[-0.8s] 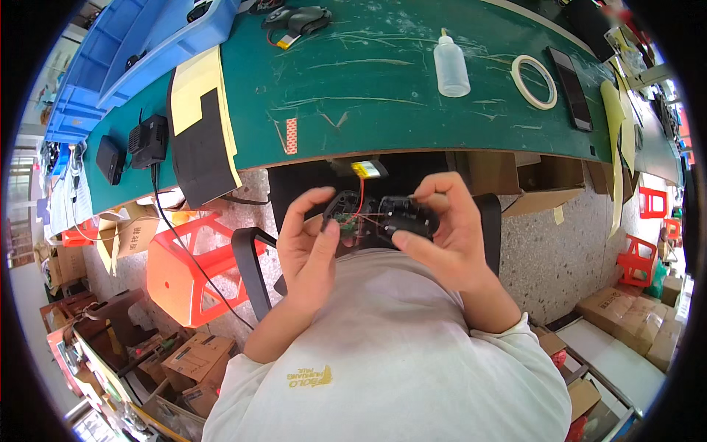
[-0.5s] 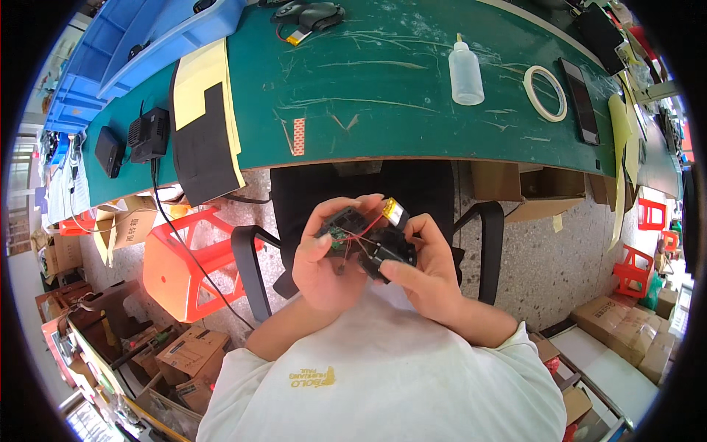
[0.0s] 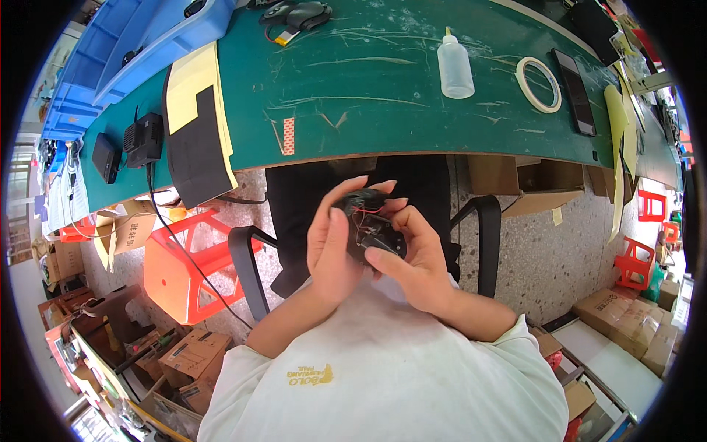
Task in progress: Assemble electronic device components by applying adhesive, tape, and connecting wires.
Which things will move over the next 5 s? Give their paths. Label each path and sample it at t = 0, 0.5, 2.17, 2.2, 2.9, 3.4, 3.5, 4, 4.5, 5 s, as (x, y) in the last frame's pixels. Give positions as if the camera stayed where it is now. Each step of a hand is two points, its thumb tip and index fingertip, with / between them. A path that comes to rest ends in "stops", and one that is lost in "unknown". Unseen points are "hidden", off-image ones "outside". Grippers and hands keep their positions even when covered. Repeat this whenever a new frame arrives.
black electronic device with wired battery: (368, 227) (354, 244) (368, 255) (367, 254) (351, 276) (351, 279) (350, 273) (372, 246) (385, 256) (377, 231)
left hand: (336, 211)/(362, 172) (306, 207)/(345, 184) (356, 247)/(366, 219) (353, 248)/(363, 220) (359, 279)/(341, 241) (350, 268)/(345, 247) (325, 247)/(338, 236) (342, 235)/(356, 218) (375, 260)/(386, 246) (342, 224)/(358, 204)
right hand: (375, 252)/(386, 223) (398, 252)/(384, 217) (376, 246)/(382, 218) (372, 246)/(378, 215) (363, 268)/(363, 248) (372, 280)/(373, 255) (371, 285)/(375, 236) (378, 269)/(377, 219) (396, 272)/(383, 238) (393, 242)/(397, 212)

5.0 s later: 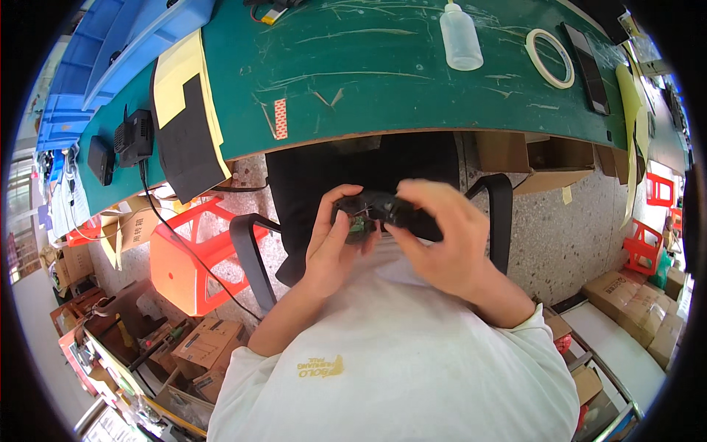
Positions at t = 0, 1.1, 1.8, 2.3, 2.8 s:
black electronic device with wired battery: (381, 215) (359, 227) (357, 235) (373, 232) (377, 232)
left hand: (344, 209)/(361, 186) (337, 247)/(334, 188) (333, 223)/(358, 177) (367, 228)/(379, 189) (372, 225)/(389, 201)
right hand: (399, 226)/(402, 195) (374, 268)/(389, 210) (404, 249)/(389, 245) (415, 230)/(413, 217) (425, 216)/(411, 202)

